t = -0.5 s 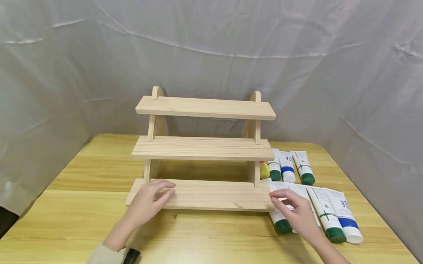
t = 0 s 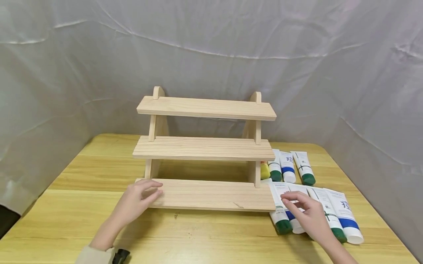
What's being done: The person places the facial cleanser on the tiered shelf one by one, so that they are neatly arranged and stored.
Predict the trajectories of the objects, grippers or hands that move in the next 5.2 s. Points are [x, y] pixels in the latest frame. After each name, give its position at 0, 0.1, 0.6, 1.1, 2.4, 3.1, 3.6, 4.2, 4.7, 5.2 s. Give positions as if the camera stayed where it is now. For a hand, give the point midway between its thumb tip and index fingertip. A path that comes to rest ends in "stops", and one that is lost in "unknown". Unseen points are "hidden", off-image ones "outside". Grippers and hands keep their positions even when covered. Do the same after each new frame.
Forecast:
white and blue facial cleanser tube: [344, 216] [344, 216] [344, 216] [344, 216] [344, 216] [344, 216] [343, 217] [344, 219] [347, 202] [342, 189]
left hand: [164, 189] [162, 190] [150, 191] [146, 192] stops
right hand: [283, 198] [285, 198] [299, 200] [313, 202] [344, 206] [344, 214] [344, 215] [342, 215] [344, 199] [339, 187]

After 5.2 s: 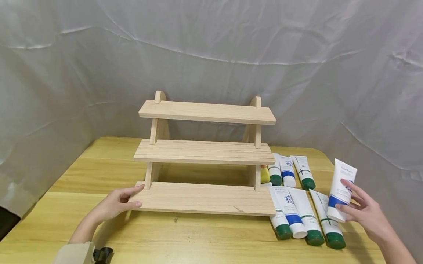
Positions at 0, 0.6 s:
white and blue facial cleanser tube: [341, 191] [329, 175]
right hand: [339, 191] [332, 182]

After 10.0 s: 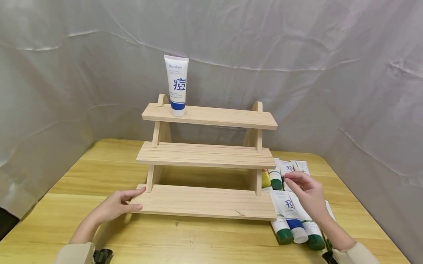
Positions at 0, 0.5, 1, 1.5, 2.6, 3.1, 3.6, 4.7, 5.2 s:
white facial cleanser tube with green cap: [329, 215] [329, 215] [329, 215] [329, 215] [324, 222] [324, 223] [323, 224] [318, 202] [308, 189]
right hand: [286, 178] [303, 188] [316, 196] [323, 209] [322, 218] unknown

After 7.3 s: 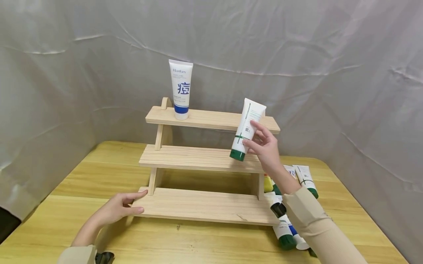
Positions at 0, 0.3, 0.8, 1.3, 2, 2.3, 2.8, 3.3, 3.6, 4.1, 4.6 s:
white facial cleanser tube with green cap: [247, 130] [239, 117] [230, 103] [223, 92] [215, 92] stops
right hand: [249, 130] [240, 118] [229, 105] [221, 98] [214, 100] [213, 101] [213, 101] [217, 102] [223, 106] [233, 119] [245, 135]

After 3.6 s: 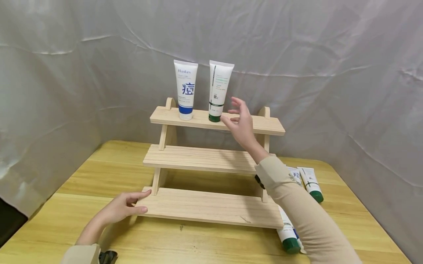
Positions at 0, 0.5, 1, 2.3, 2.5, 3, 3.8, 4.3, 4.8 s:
right hand: [228, 107] [237, 120] [249, 137] [295, 179] [302, 184] [316, 201] [323, 222] [317, 222] [315, 222]

